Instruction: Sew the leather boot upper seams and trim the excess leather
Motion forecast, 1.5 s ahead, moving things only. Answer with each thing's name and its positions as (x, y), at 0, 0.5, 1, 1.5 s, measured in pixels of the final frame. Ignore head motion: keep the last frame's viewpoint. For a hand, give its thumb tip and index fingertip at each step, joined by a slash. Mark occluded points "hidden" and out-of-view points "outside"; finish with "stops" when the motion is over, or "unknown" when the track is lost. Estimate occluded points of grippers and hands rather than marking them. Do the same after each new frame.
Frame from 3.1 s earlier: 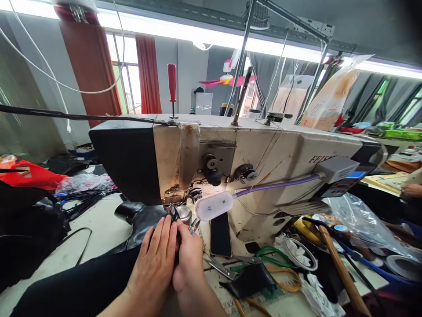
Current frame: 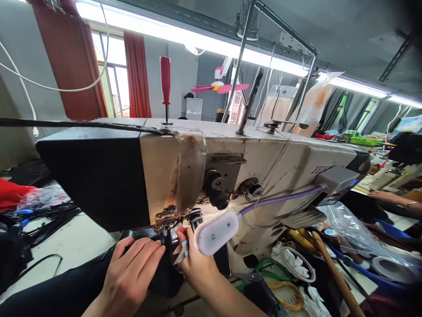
black leather boot upper: (148, 269) (147, 269) (145, 271) (138, 269)
thread snips with blue handle: (181, 253) (184, 262) (184, 271) (185, 259)
left hand: (148, 254)/(163, 249) (151, 255)/(163, 250) (153, 252)/(164, 247) (156, 245)/(165, 241)
right hand: (184, 239)/(177, 235) (182, 244)/(174, 236) (186, 253)/(169, 237) (188, 243)/(171, 232)

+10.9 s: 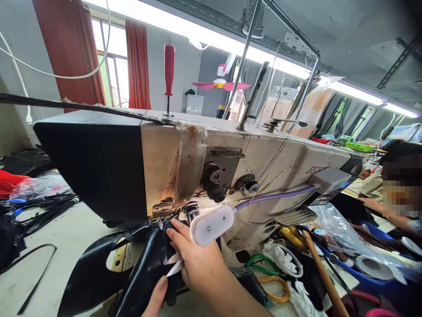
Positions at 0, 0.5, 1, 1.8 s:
black leather boot upper: (135, 269) (137, 264) (138, 249) (136, 241)
thread snips with blue handle: (177, 263) (186, 292) (179, 270) (179, 261)
right hand: (177, 243)/(169, 231) (178, 276)/(170, 251) (180, 243)/(170, 236) (187, 242)/(169, 235)

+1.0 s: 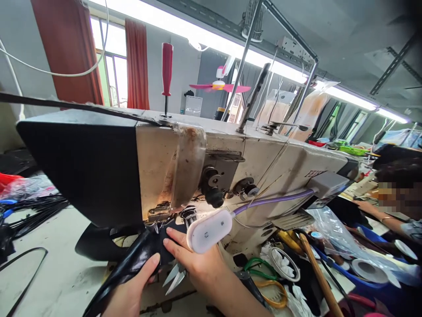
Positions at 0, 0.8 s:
black leather boot upper: (132, 255) (131, 246)
thread snips with blue handle: (175, 276) (175, 266)

